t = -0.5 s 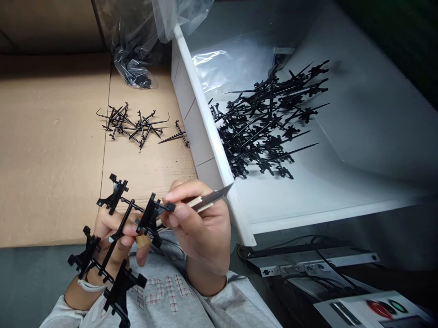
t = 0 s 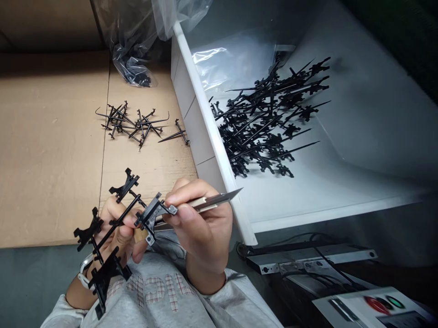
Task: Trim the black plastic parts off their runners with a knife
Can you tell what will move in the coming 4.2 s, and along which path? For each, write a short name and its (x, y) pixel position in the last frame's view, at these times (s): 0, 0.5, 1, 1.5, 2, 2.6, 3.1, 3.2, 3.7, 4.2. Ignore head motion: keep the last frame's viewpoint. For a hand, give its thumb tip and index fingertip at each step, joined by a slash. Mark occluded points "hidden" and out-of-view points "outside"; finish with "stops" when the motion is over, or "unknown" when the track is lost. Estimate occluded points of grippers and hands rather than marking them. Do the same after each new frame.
utility knife: (202, 204) (208, 212) (201, 205) (196, 200) (170, 204) (169, 206) (164, 208) (161, 211) (159, 222) (161, 223)
black plastic runner: (116, 224) (120, 220) (124, 204) (122, 205) (115, 209) (109, 221) (108, 223) (107, 223) (107, 226) (107, 229)
black plastic bracket: (125, 186) (131, 185) (144, 190) (140, 183) (128, 185) (119, 187) (114, 190) (113, 190) stops
black plastic bracket: (153, 216) (155, 213) (152, 202) (152, 201) (147, 197) (144, 206) (142, 208) (141, 209) (141, 211) (142, 212)
black plastic bracket: (89, 230) (92, 225) (105, 209) (102, 205) (89, 218) (81, 234) (78, 241) (77, 241) (77, 243) (77, 248)
black plastic bracket: (107, 277) (105, 272) (94, 235) (98, 237) (93, 252) (97, 275) (97, 283) (97, 284) (97, 286) (98, 291)
left hand: (123, 226)/(128, 227) (127, 221)/(134, 224) (146, 208)/(138, 223) (139, 204)/(132, 219) (129, 208)/(134, 221) (115, 219)/(128, 226) (115, 222)/(122, 225) (114, 225)/(123, 227) (115, 225)/(123, 228) (114, 228)/(121, 231)
right hand: (175, 203)/(163, 206) (167, 199)/(166, 202) (166, 198)/(162, 199) (174, 194)/(166, 197) (166, 209)/(167, 179) (162, 207)/(153, 187) (160, 208)/(148, 189) (158, 209)/(148, 190) (162, 210)/(152, 192) (162, 211)/(151, 195)

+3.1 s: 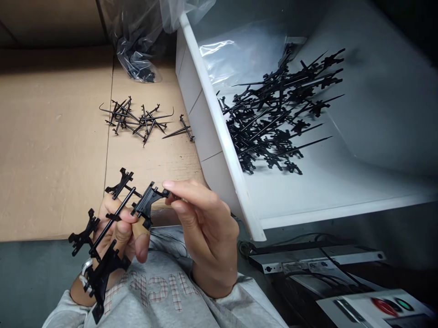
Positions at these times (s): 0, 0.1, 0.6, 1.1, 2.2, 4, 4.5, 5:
utility knife: (171, 202) (169, 205) (167, 216) (169, 217) (178, 203) (137, 208) (134, 210) (132, 209)
black plastic runner: (114, 217) (113, 218) (113, 220) (113, 223) (111, 215) (115, 187) (121, 187) (115, 189)
black plastic bracket: (120, 184) (119, 184) (119, 185) (117, 187) (121, 183) (118, 172) (125, 171) (118, 173)
black plastic bracket: (149, 202) (147, 203) (148, 205) (148, 207) (146, 201) (140, 172) (148, 172) (140, 173)
black plastic bracket: (84, 234) (83, 234) (83, 237) (83, 241) (84, 228) (93, 200) (99, 200) (93, 203)
black plastic bracket: (104, 276) (103, 277) (104, 279) (105, 284) (97, 270) (110, 210) (117, 214) (111, 215)
left hand: (120, 217)/(128, 220) (119, 219)/(128, 222) (121, 219)/(129, 222) (120, 222)/(126, 225) (118, 212)/(123, 226) (125, 181)/(130, 193) (141, 190)/(129, 197) (127, 183)/(126, 195)
right hand: (167, 203)/(156, 182) (165, 204)/(156, 183) (168, 205)/(160, 186) (169, 206)/(159, 188) (174, 206)/(174, 178) (145, 217)/(127, 205) (146, 215)/(122, 208) (141, 214)/(121, 206)

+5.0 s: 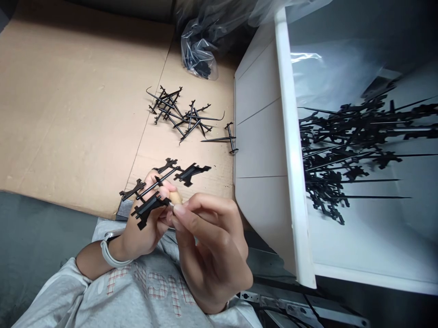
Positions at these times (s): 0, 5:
black plastic bracket: (149, 209) (169, 207)
right hand: (175, 216)/(170, 205) (176, 208)/(169, 186)

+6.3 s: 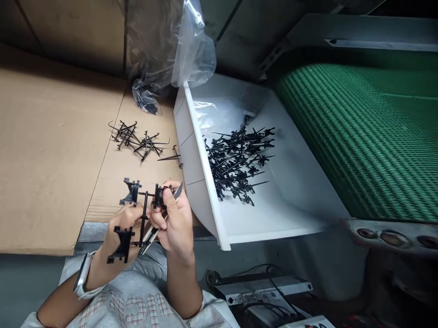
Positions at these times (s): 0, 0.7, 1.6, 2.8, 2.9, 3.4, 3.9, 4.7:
utility knife: (160, 221) (166, 209) (151, 225) (179, 216) (174, 213) (165, 210) (160, 209) (155, 207)
black plastic runner: (144, 219) (121, 191) (128, 205) (96, 263) (102, 210) (125, 134) stops
black plastic bracket: (130, 191) (134, 185) (137, 179) (170, 207) (166, 199) (152, 193) (140, 197) (118, 200)
black plastic bracket: (122, 244) (102, 195) (144, 216) hidden hidden hidden hidden (132, 191)
left hand: (150, 217)/(147, 225) (130, 187)/(128, 209) (132, 177)/(125, 213) (123, 231)/(85, 277) (115, 196)/(100, 223) (128, 121)/(128, 129) (148, 207)/(146, 187) (117, 202)/(130, 185)
right hand: (163, 184)/(161, 192) (160, 193)/(166, 196) (137, 207)/(138, 209) (163, 194)/(162, 201) (163, 185)/(162, 193) (143, 182)/(151, 186) unknown

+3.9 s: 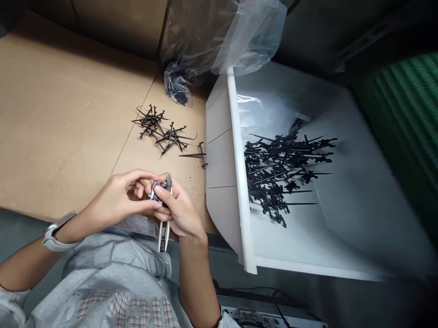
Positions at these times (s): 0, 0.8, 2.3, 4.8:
utility knife: (176, 207) (169, 203) (155, 218) (171, 233)
black plastic bracket: (157, 190) (134, 189) (147, 208) (161, 227)
left hand: (165, 202)/(164, 181) (132, 190)/(149, 176) (149, 218)/(120, 224) (163, 206)/(148, 240)

